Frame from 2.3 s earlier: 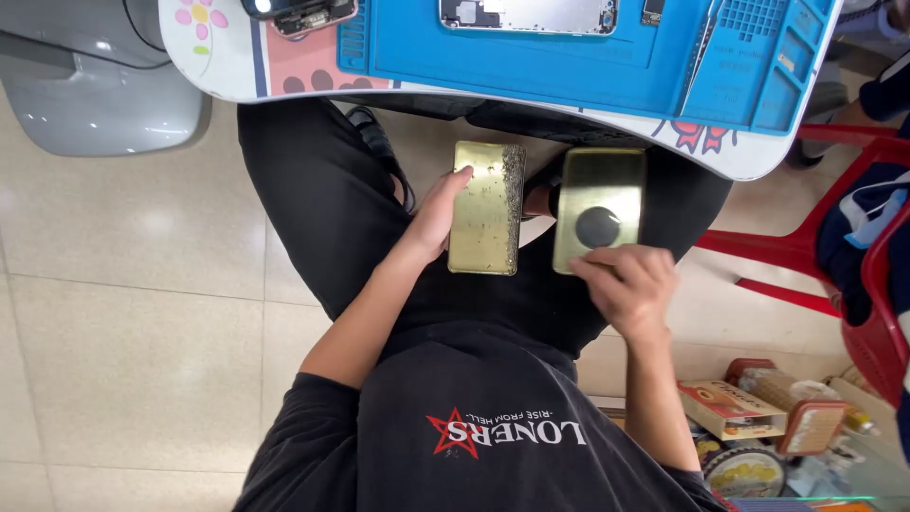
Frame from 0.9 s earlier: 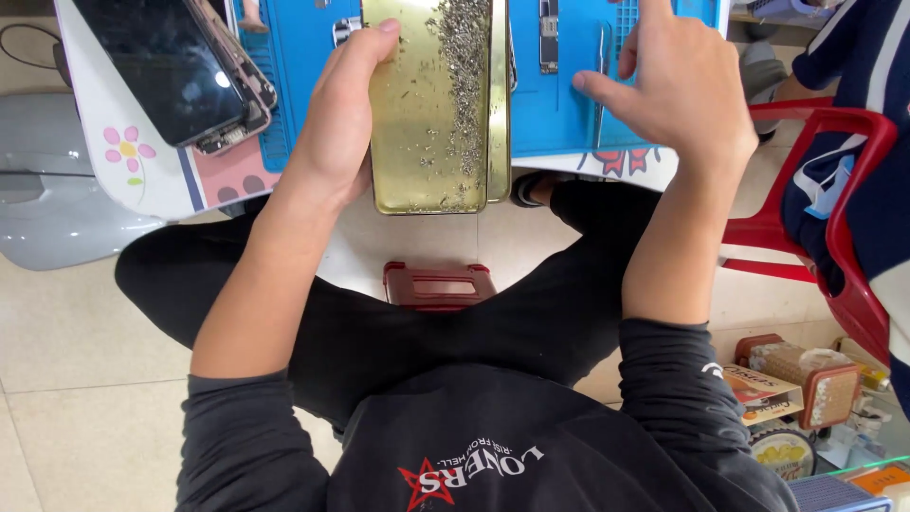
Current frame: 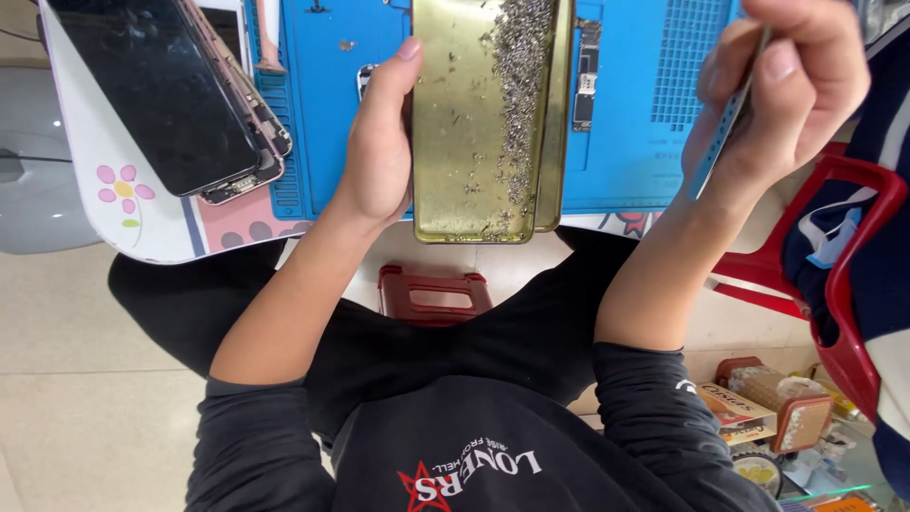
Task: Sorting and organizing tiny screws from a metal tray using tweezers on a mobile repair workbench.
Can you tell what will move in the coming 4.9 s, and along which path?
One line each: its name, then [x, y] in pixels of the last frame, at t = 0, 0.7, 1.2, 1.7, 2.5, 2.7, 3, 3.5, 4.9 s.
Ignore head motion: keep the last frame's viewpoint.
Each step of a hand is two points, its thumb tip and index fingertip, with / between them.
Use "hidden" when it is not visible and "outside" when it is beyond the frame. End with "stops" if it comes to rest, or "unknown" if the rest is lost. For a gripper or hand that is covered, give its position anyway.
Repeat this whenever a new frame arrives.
gold metal tray of tiny screws: [481, 107] [494, 116] [472, 95] [473, 101] [477, 105] [480, 109] [483, 105] [470, 107] [454, 106]
gold metal tin lid: [560, 114] [573, 113] [553, 106] [558, 33] [560, 35] [561, 115] [565, 105] [554, 109] [533, 91]
curved metal tweezers: [731, 114] [784, 72] [614, 116] [560, 137] [570, 145] [598, 117] [639, 118] [668, 111] [640, 168]
left hand: [411, 54]/[483, 40] [426, 69]/[441, 56] [396, 51]/[448, 29] [407, 59]/[429, 83] [413, 61]/[429, 92] [421, 56]/[401, 106] [415, 69]/[436, 50] [398, 57]/[441, 25] [368, 64]/[417, 33]
right hand: [785, 47]/[752, 12] [762, 45]/outside [588, 109]/[536, 82] [534, 151]/[499, 115] [550, 172]/[518, 124] [569, 136]/[541, 87] [625, 163]/[578, 91] [624, 102]/[639, 69] [594, 151]/[588, 135]

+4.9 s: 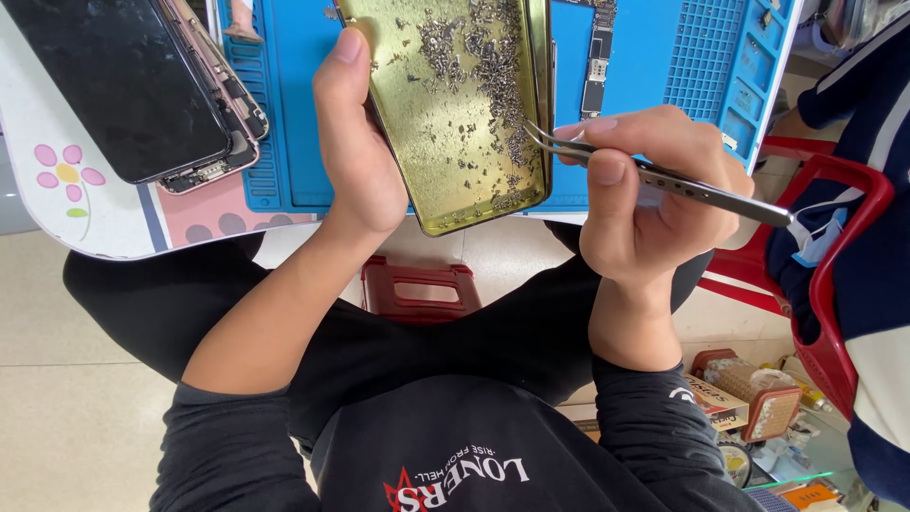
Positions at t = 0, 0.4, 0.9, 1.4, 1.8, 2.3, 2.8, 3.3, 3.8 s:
gold metal tin lid: [542, 82] [541, 80] [542, 93] [543, 93] [543, 97] stops
curved metal tweezers: [657, 174] [643, 169] [633, 177] [615, 186] [607, 182] [596, 184] [595, 184] [583, 183] [587, 178]
left hand: [354, 44]/[412, 9] [352, 50]/[405, 6] [358, 41]/[429, 17] [362, 46]/[427, 14] [362, 44]/outside [365, 42]/outside [363, 44]/[444, 23] [365, 53]/[443, 38] [370, 68]/[435, 34]
right hand: [611, 154]/[602, 134] [574, 143]/[603, 130] [560, 161]/[581, 153] [553, 175]/[561, 172] [551, 169]/[562, 173] [540, 175]/[551, 172] [542, 176]/[550, 172] [525, 175]/[534, 174] [532, 176]/[538, 169]

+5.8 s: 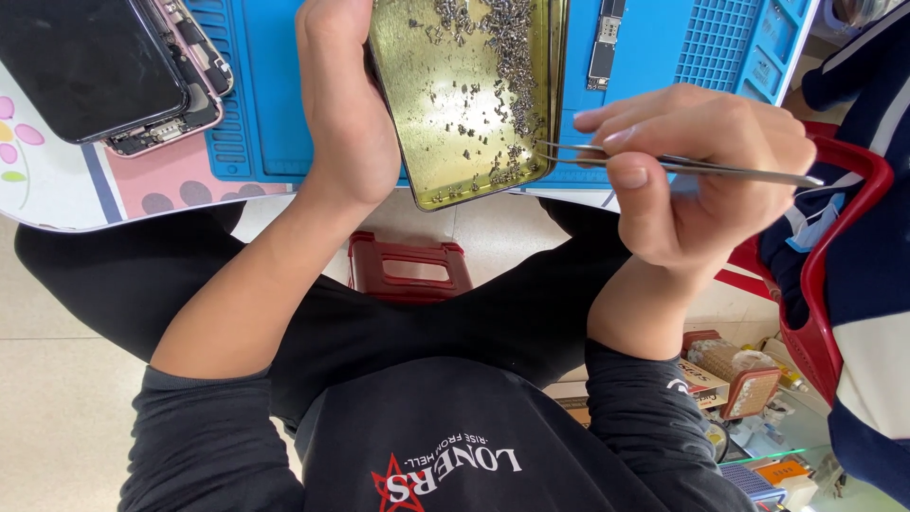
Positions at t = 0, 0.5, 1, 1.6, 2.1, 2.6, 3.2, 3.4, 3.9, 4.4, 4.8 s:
curved metal tweezers: [677, 165] [635, 163] [632, 162] [651, 169] [627, 174] [630, 171] [630, 181] [629, 180] [624, 179] [654, 176] [639, 180]
left hand: [358, 25]/outside [358, 24]/outside [360, 27]/outside [360, 32]/outside [358, 28]/outside [358, 32]/outside [360, 32]/outside [362, 34]/outside [368, 33]/outside [372, 35]/outside [370, 36]/[387, 6]
right hand: [629, 154]/[616, 143] [584, 161]/[585, 147] [584, 153]/[580, 148] [598, 162]/[599, 153] [568, 172]/[577, 159] [569, 168]/[582, 156] [565, 175]/[577, 163] [567, 171]/[581, 163] [560, 175]/[574, 162] [596, 164]/[603, 155] [577, 171]/[586, 159]

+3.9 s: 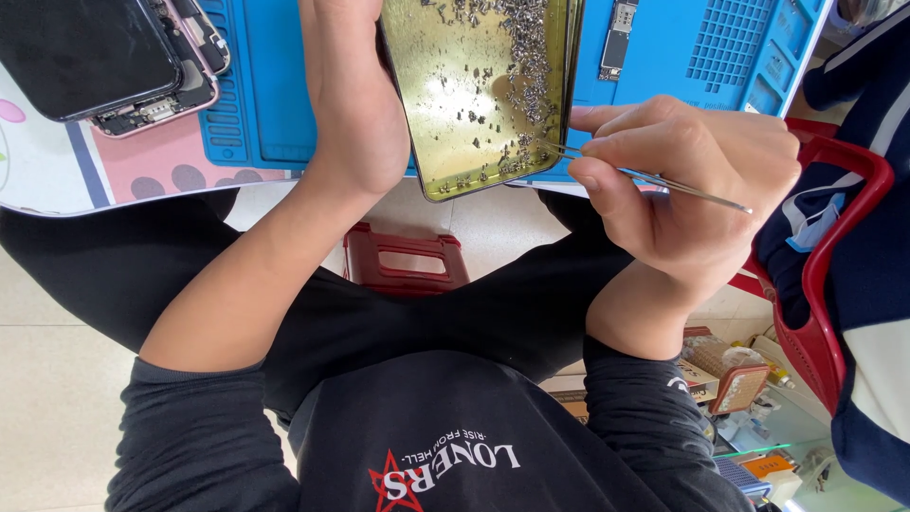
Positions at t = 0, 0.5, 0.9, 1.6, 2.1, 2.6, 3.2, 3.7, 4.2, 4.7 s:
gold metal tray of tiny screws: [473, 60] [474, 61] [473, 60] [465, 16] [455, 32] [450, 30] [454, 36] stops
gold metal tin lid: [574, 57] [575, 59] [573, 58] [578, 4] [570, 24] stops
curved metal tweezers: [643, 175] [674, 173] [659, 176] [731, 123] [730, 172] [655, 151] [635, 153] [628, 144] [632, 140] [699, 55]
left hand: [379, 12]/outside [381, 14]/outside [380, 16]/outside outside [332, 7]/outside outside [343, 1]/outside [350, 10]/outside [350, 1]/outside outside
right hand: [577, 169]/[590, 156] [615, 158]/[620, 150] [595, 165]/[603, 153] [729, 103]/[680, 79] [702, 157]/[691, 114] [629, 119]/[618, 103] [600, 131]/[597, 110] [582, 132]/[589, 106] [587, 125]/[592, 101] [722, 31]/[665, 44]

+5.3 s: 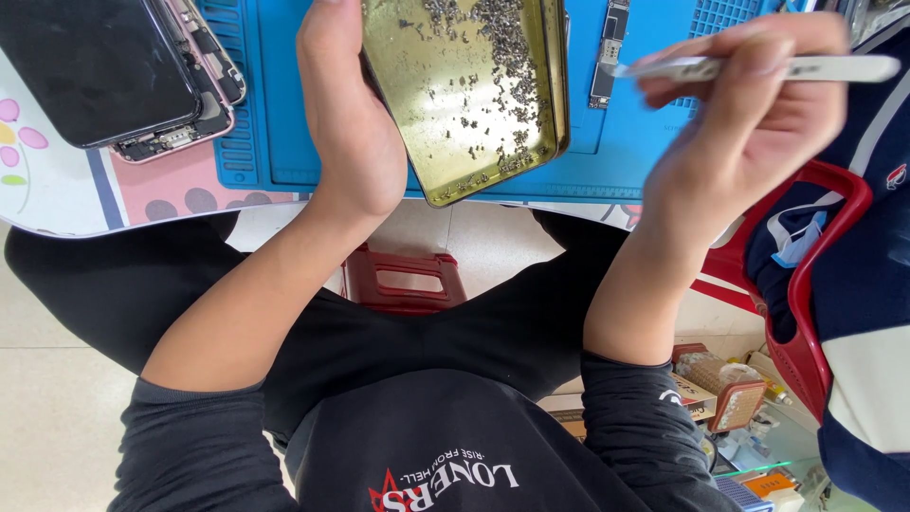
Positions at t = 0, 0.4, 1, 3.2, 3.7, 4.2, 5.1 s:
curved metal tweezers: [749, 70] [692, 23] [677, 67] [676, 70] [664, 67] [729, 53] [661, 56]
left hand: [353, 23]/outside outside outside [347, 27]/outside unknown
right hand: [766, 44]/[717, 43] outside/[636, 28] [663, 34]/[627, 23] [658, 45]/[608, 36] [647, 38]/[605, 33] [746, 59]/[687, 2] [629, 28]/[616, 38]

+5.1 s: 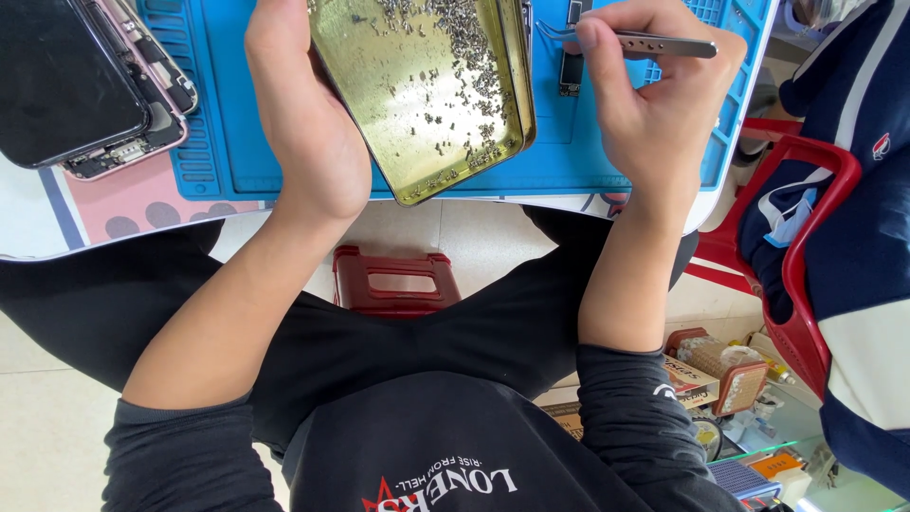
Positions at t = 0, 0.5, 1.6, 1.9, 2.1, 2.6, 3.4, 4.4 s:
gold metal tray of tiny screws: [415, 71] [417, 71] [420, 76] [421, 77] [420, 78] [423, 77] [441, 79] [439, 79]
curved metal tweezers: [628, 43] [630, 38] [624, 38] [621, 37] [621, 38] [621, 36] [606, 138] [600, 141]
left hand: [300, 13]/outside [300, 13]/outside [309, 48]/outside [311, 52]/[344, 4] [310, 49]/[345, 6] [313, 51]/[343, 9] [361, 43]/outside [364, 47]/outside
right hand: [593, 16]/[583, 27] [594, 14]/[580, 31] [589, 15]/[579, 23] [585, 14]/[575, 23] [582, 17]/[570, 26] [584, 13]/[568, 27] [555, 124]/[556, 114] [557, 127]/[551, 116]

